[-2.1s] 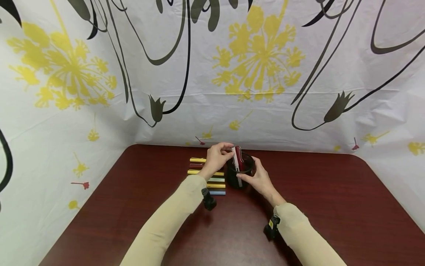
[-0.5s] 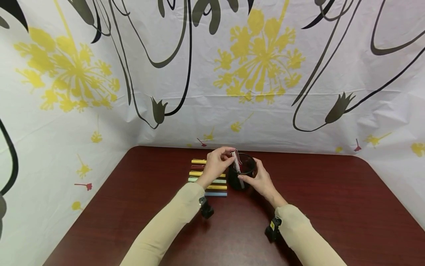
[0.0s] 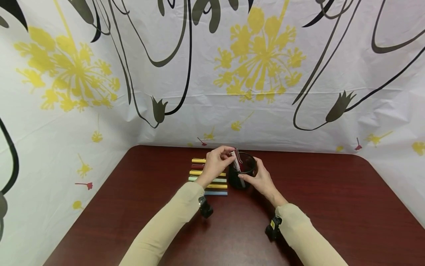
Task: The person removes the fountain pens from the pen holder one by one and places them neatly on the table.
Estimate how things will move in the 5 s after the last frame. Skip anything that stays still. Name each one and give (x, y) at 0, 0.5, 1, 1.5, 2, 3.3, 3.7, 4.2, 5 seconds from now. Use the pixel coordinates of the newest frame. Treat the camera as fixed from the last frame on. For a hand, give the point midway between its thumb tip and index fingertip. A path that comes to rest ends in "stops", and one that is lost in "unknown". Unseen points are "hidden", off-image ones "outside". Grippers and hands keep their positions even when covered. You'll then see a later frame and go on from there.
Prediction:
pale pink fountain pen: (238, 166) (238, 165) (238, 162) (228, 154) (210, 168) (208, 195) (207, 198) (207, 198) (208, 201)
left hand: (239, 154) (240, 154) (237, 149) (216, 141) (195, 160) (194, 188) (193, 191) (193, 191) (195, 197)

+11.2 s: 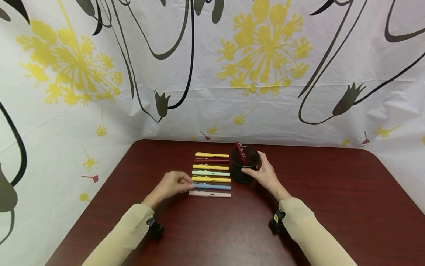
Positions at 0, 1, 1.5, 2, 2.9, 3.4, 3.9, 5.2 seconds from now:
left hand: (197, 186) (234, 151) (240, 146) (241, 145) (244, 145) (244, 146) (245, 147) (238, 143)

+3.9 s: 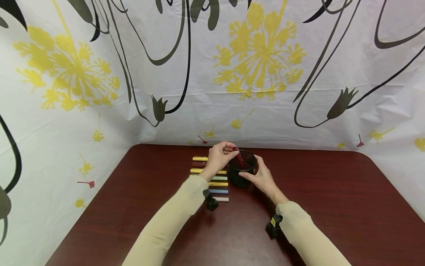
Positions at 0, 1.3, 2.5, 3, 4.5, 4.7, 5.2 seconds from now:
dark red fountain pen: (240, 160) (238, 156) (225, 162) (212, 169) (210, 204) stops
left hand: (241, 150) (234, 146) (210, 154) (197, 166) (194, 199) (193, 202) (192, 205)

